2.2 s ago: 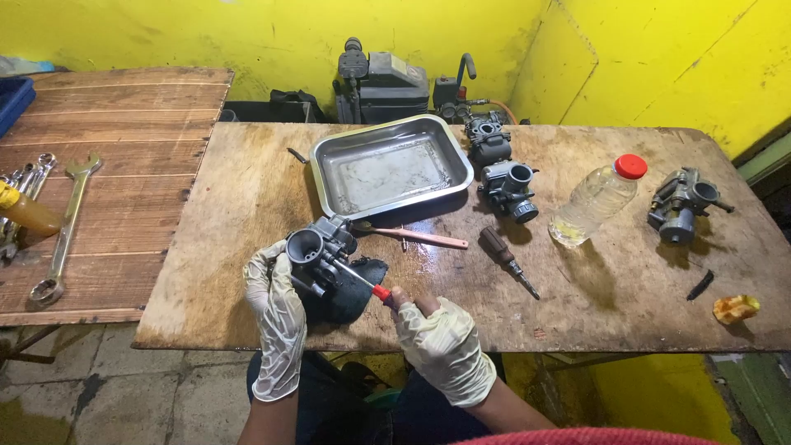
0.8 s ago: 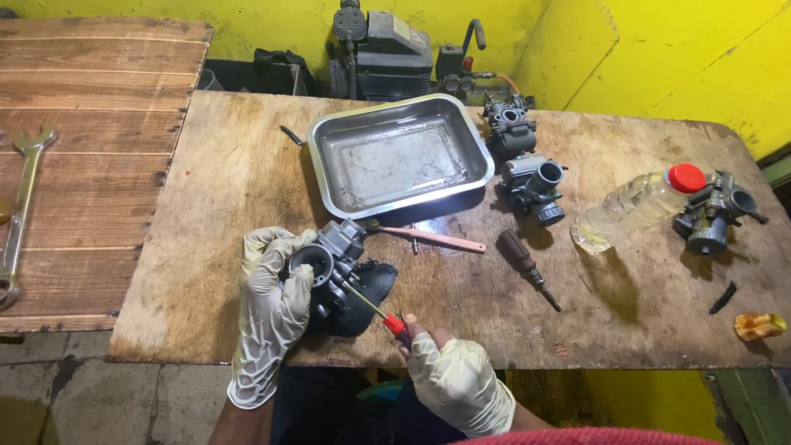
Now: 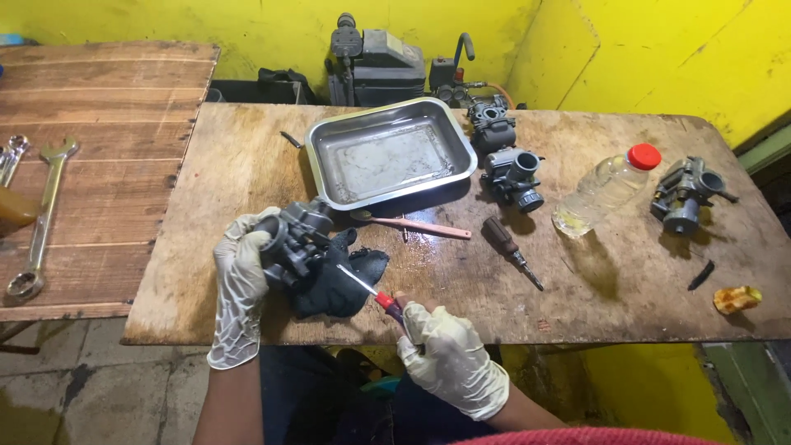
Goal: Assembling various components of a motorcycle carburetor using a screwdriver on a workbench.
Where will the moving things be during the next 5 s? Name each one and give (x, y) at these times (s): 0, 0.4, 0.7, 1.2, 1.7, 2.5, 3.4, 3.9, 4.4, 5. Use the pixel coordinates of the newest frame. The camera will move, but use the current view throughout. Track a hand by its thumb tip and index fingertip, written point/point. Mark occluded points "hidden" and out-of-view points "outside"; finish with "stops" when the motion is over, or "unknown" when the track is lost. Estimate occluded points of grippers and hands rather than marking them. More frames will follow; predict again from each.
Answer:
dark grey carburetor with round cap: (294, 244) (279, 241) (280, 241) (283, 243) (286, 242) (304, 248) (296, 251) (286, 256) (293, 269) (305, 260)
screwdriver with red and blue handle: (384, 300) (358, 300) (339, 300) (346, 302) (347, 301) (358, 314) (350, 320) (388, 283) (342, 221) (352, 221)
left hand: (265, 236)/(272, 219) (245, 228)/(260, 212) (247, 231)/(257, 216) (248, 236)/(269, 223) (252, 241)/(268, 223) (272, 245)/(281, 223) (264, 250)/(275, 232) (253, 259)/(265, 234) (256, 269)/(274, 245) (283, 277)/(268, 240)
right hand: (400, 332)/(401, 293) (379, 332)/(375, 292) (359, 325)/(355, 288) (364, 325)/(362, 292) (364, 327)/(363, 290) (365, 329)/(374, 348) (354, 334)/(373, 356) (376, 309)/(389, 316) (321, 251)/(334, 239) (316, 254)/(334, 231)

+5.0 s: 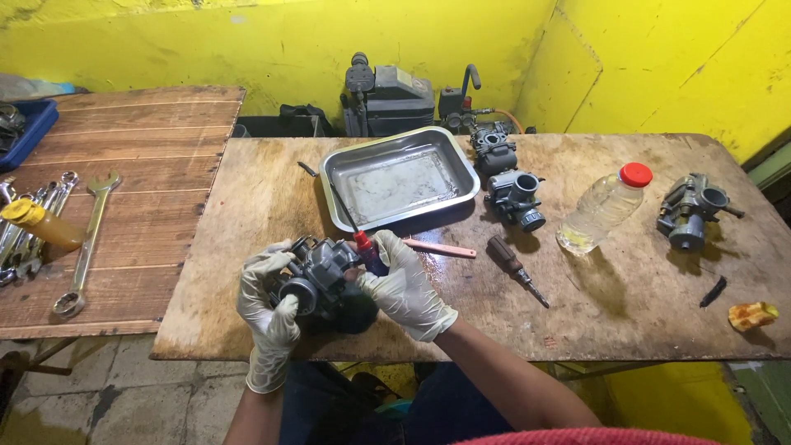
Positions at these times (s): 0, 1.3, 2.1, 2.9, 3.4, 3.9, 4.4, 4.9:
screwdriver with red and blue handle: (361, 240) (367, 244) (352, 249) (339, 245) (346, 247) (386, 296) (367, 303) (362, 307)
left hand: (298, 292)/(286, 258) (196, 309)/(237, 223) (219, 241)/(264, 201) (266, 192)/(299, 173) (279, 174)/(313, 171) (264, 182)/(308, 168) stops
right hand: (328, 270)/(344, 249) (337, 268)/(347, 267) (353, 278)/(359, 263) (321, 279)/(331, 258) (347, 273)/(346, 248) (406, 317)/(403, 292) (392, 319)/(385, 298) (385, 321)/(383, 306)

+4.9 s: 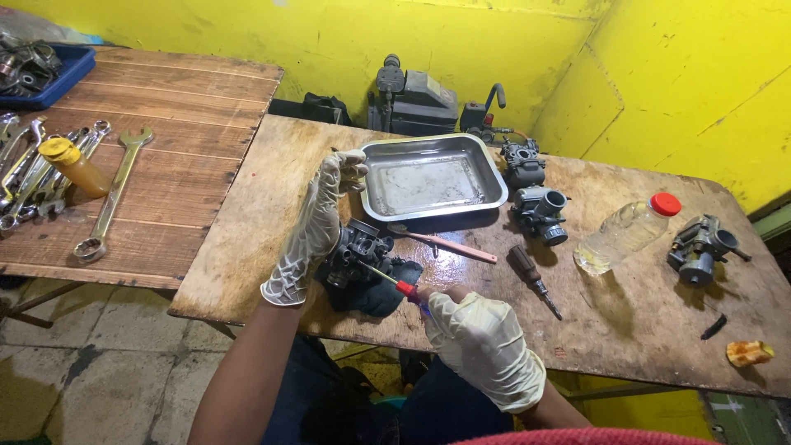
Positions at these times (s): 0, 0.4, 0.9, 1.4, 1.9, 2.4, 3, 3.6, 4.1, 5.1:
dark grey carburetor with round cap: (356, 255) (356, 259) (353, 264) (358, 287) (362, 290) (366, 284) (380, 292) (374, 297) stops
screwdriver with red and blue handle: (405, 289) (396, 284) (391, 294) (394, 335) (391, 344) (390, 344) (400, 349) (403, 323) (398, 322) (404, 333)
left hand: (328, 161)/(361, 158) (334, 167)/(364, 159) (343, 181)/(373, 174) (358, 224)/(384, 238) (388, 253)/(370, 276) (393, 263)/(380, 274) (411, 266)/(395, 275) (400, 264)/(387, 275) (392, 257)/(384, 267) (383, 305)/(386, 268)
right hand: (426, 306)/(427, 291) (411, 299)/(400, 286) (417, 314)/(410, 305) (438, 355)/(400, 330) (415, 364)/(410, 335) (402, 363)/(406, 331) (406, 377)/(414, 363) (405, 366)/(413, 343) (399, 355)/(411, 338) (425, 348)/(420, 318)

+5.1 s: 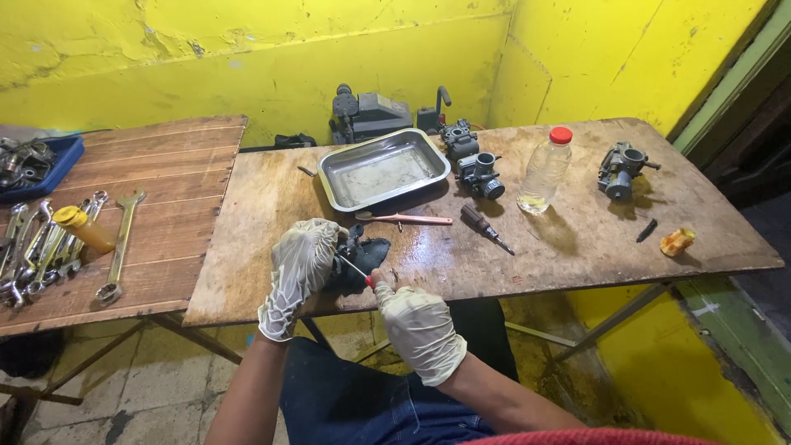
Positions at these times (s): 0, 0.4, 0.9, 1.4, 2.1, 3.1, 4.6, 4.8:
dark grey carburetor with round cap: (339, 256) (339, 255) (327, 253) (327, 251) (329, 232) (329, 204) (348, 215) (349, 217)
screwdriver with red and blue handle: (371, 281) (371, 278) (379, 275) (381, 275) (378, 271) (405, 151) (347, 117) (348, 115)
left hand: (349, 262)/(345, 233) (356, 270)/(346, 236) (279, 213)/(305, 195) (309, 231)/(289, 209) (343, 227)/(331, 201) (348, 221)/(344, 155) (335, 219)/(337, 184) (334, 226)/(336, 192)
right hand: (391, 290)/(380, 265) (397, 287)/(374, 266) (388, 284)/(379, 258) (402, 291)/(384, 263) (389, 291)/(388, 279) (415, 133)/(439, 114) (342, 100)/(342, 60) (344, 101)/(339, 60)

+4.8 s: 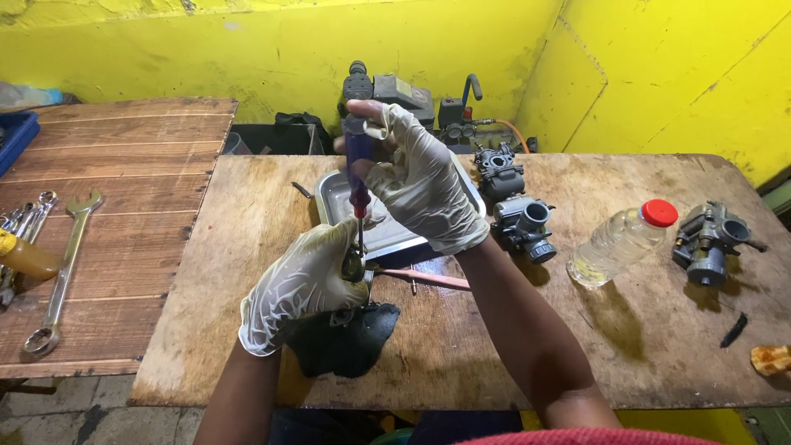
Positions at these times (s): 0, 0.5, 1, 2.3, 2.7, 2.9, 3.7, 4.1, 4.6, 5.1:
dark grey carburetor with round cap: (351, 268) (347, 268) (348, 273) (317, 280) (323, 279) (328, 280) (323, 291) (331, 293) (332, 290) (336, 282)
screwdriver with red and blue handle: (360, 193) (365, 199) (341, 208) hidden hidden hidden hidden hidden hidden hidden
left hand: (332, 279)/(337, 234) (330, 286)/(333, 242) (313, 292)/(313, 250) (326, 280)/(324, 201) (311, 245)/(305, 198) (318, 241)/(306, 204) (274, 242)/(299, 192) (203, 220)/(292, 178) (157, 225)/(255, 162) (178, 222)/(275, 173)
right hand: (356, 167)/(352, 108) (358, 137)/(349, 116) (305, 115)/(319, 158) (287, 200)/(309, 219) (326, 311)/(332, 274) (325, 310)/(344, 278) (330, 317)/(323, 272) (338, 323)/(331, 276) (340, 319)/(339, 276) (342, 316)/(340, 279)

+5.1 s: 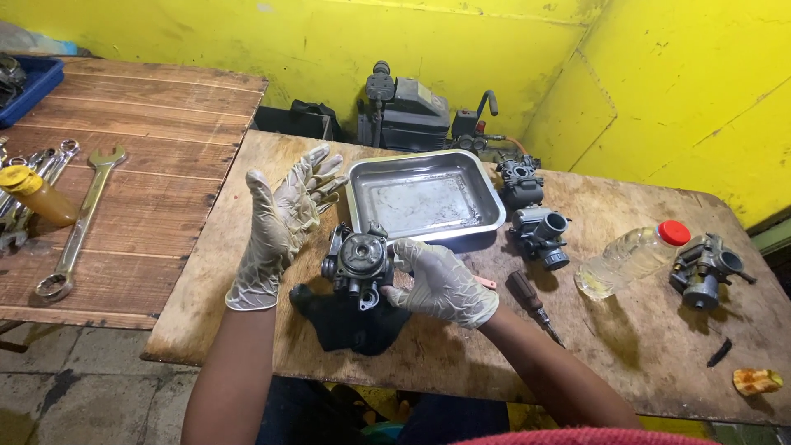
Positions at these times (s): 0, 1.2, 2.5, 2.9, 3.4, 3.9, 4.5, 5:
dark grey carburetor with round cap: (358, 262) (578, 143) (582, 196) (588, 196) stops
screwdriver with red and blue handle: hidden hidden (664, 183) (672, 181) outside hidden hidden hidden
grey carburetor with side pipe: (706, 271) (706, 271) (706, 271) (706, 271) (706, 271) (732, 281) outside (496, 292)
left hand: (233, 178)/(320, 148) (356, 193)/(362, 168) (378, 204)/(370, 173) (375, 208)/(368, 177) (377, 220)/(374, 185) (380, 220)/(378, 189) (364, 229)/(364, 182) (350, 229)/(345, 179)
right hand: (373, 289)/(375, 254) (582, 109)/(595, 110) (586, 130)/(593, 140) (600, 126)/(605, 138) (740, 199)/(766, 194) (693, 257)/(733, 254) outside (525, 286)/(520, 224)

